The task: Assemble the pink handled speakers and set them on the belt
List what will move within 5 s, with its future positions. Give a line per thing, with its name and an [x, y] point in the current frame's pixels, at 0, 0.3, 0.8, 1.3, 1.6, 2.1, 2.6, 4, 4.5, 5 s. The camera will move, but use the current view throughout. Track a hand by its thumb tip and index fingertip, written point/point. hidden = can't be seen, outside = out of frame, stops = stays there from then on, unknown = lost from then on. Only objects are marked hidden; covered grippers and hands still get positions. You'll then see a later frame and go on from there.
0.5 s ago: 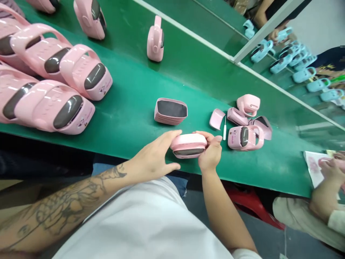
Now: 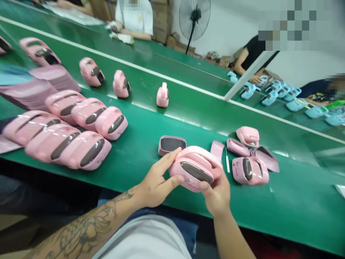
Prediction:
pink handled speaker: [194, 170] [210, 110] [214, 112] stops
pink handled speaker: [162, 96] [162, 96] [162, 96] [162, 96] [162, 96] [162, 97] [160, 100] [137, 185] [146, 188] [154, 191]
pink speaker cover with black lining: [172, 145] [172, 145] [172, 145] [176, 139] [198, 125] [208, 121] [212, 121] hidden hidden [165, 194]
left hand: [184, 175]/[184, 148] [168, 142]/[168, 119] [162, 149]/[167, 133] [165, 145]/[168, 126] [184, 125]/[184, 109] unknown
right hand: [199, 179]/[200, 160] [211, 109]/[217, 109] [190, 120]/[191, 118] [187, 126]/[180, 131] [216, 119]/[190, 115] [220, 119]/[203, 113] [232, 121]/[208, 112] unknown

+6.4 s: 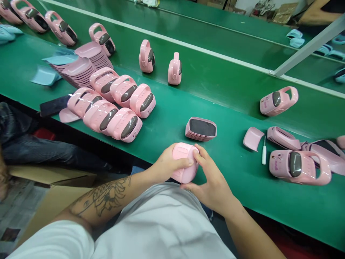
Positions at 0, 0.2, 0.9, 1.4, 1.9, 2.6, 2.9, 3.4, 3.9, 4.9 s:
pink handled speaker: [183, 163] [184, 162] [186, 162] [199, 152] [195, 159] [193, 153] [209, 153] [226, 120] [258, 83] [297, 76]
pink speaker cover with black lining: [190, 168] [191, 167] [190, 169] [190, 160] hidden hidden hidden hidden hidden hidden
pink speaker cover with black lining: [202, 127] [202, 127] [202, 127] [202, 127] [202, 127] [202, 127] [202, 127] [202, 127] [202, 127] [237, 116]
left hand: [196, 161]/[193, 150] [197, 164]/[192, 148] [195, 169]/[188, 142] [189, 167]/[184, 134] [190, 165]/[185, 139] [175, 148]/[182, 137] [175, 142]/[192, 131] [170, 103]/[200, 109] [194, 135]/[197, 110] [222, 128]/[229, 99]
right hand: [182, 185]/[196, 150] [183, 186]/[195, 151] [182, 190]/[199, 156] [211, 156]/[204, 141] [205, 169]/[199, 149] [207, 159]/[198, 140] [237, 166]/[206, 134] [215, 150]/[222, 115] [247, 88]/[270, 85] [268, 109]/[228, 104]

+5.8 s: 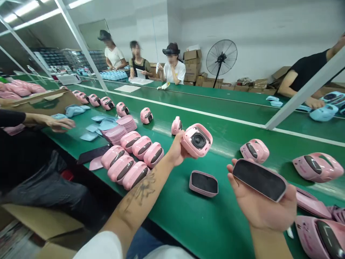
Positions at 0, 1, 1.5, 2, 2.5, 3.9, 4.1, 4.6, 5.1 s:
pink handled speaker: [196, 140] [188, 211] [189, 216] [189, 224] [184, 225] [190, 219] [193, 220] [194, 224] [192, 212]
pink speaker cover with black lining: [259, 180] [198, 217] [199, 224] [197, 231] [190, 234] [196, 229] [198, 230] [201, 237] [199, 225]
left hand: [184, 129]/[196, 135] [193, 210]/[200, 200] [200, 225]/[201, 197] [195, 238]/[202, 203] [194, 240]/[199, 211] [203, 213]/[201, 203] [205, 214]/[203, 204] [206, 234]/[202, 200] [196, 243]/[195, 185]
right hand: [292, 183]/[250, 161] [189, 253]/[202, 195] [191, 256]/[202, 205] [190, 252]/[200, 212] unknown

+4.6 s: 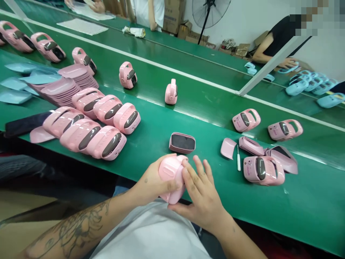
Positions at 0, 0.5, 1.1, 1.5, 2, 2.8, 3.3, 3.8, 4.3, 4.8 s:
pink handled speaker: [171, 178] [170, 168] [169, 173] [176, 177] [177, 179] [177, 178] [175, 180] [179, 180] [179, 179] [176, 165]
pink speaker cover with black lining: [178, 186] [177, 177] hidden hidden hidden hidden hidden hidden hidden hidden
left hand: [183, 183]/[179, 158] [174, 192]/[173, 145] [175, 188]/[168, 161] [172, 192]/[173, 160] [171, 190]/[173, 156] [171, 194]/[173, 162] [177, 199]/[174, 161] [178, 195]/[178, 166] [172, 195]/[177, 161] [160, 172]/[164, 156]
right hand: [167, 208]/[182, 170] [196, 180]/[194, 154] [181, 183]/[189, 154] [176, 193]/[183, 170] [175, 196]/[186, 174] [172, 191]/[181, 166] [169, 195]/[182, 170] [172, 197]/[182, 170] [176, 191]/[183, 168] [176, 187]/[182, 162]

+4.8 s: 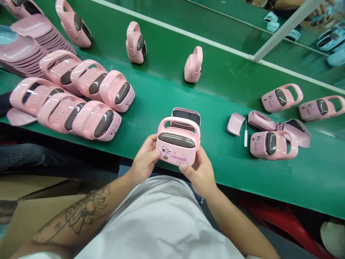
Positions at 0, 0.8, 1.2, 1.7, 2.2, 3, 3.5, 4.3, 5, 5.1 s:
pink handled speaker: [178, 142] [179, 156] [181, 153] [192, 152] [210, 141] [213, 119] [211, 123] [246, 75] [266, 73] [266, 73]
pink handled speaker: [194, 65] [194, 65] [194, 65] [194, 65] [194, 65] [194, 65] [194, 65] [194, 65] [180, 52] [172, 57]
left hand: [161, 151]/[165, 134] [183, 171]/[182, 144] [179, 170]/[183, 140] [186, 166]/[191, 135] [179, 127]/[207, 121] [216, 156]/[215, 86] [216, 148]/[208, 98] [183, 90]/[180, 89] [184, 83]/[170, 58] [175, 73]/[170, 62]
right hand: [179, 166]/[185, 140] [181, 167]/[183, 143] [187, 163]/[188, 139] [200, 156]/[195, 139] [256, 173]/[226, 128] [296, 129]/[231, 102] [216, 147]/[233, 108] [247, 69]/[255, 70] [186, 60]/[187, 73] [192, 79]/[191, 85]

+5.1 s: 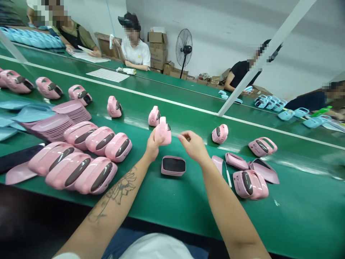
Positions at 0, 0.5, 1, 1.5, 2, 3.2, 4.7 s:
pink handled speaker: [163, 132] [167, 136] [169, 137] [172, 139] [158, 130] [144, 218] [151, 213]
pink speaker cover with black lining: [174, 165] [172, 166] [173, 165] [174, 160] [175, 158] [150, 216] [156, 217]
left hand: [166, 136]/[163, 126] [165, 137]/[170, 133] [169, 140]/[171, 135] [172, 143]/[172, 132] [145, 127]/[163, 124] [140, 222]/[153, 205] [160, 219]/[164, 193]
right hand: [177, 138]/[177, 141] [185, 158]/[183, 161] [183, 155]/[182, 159] [185, 154]/[184, 156] [190, 146]/[174, 148] [154, 220]/[161, 189] [150, 255]/[163, 193]

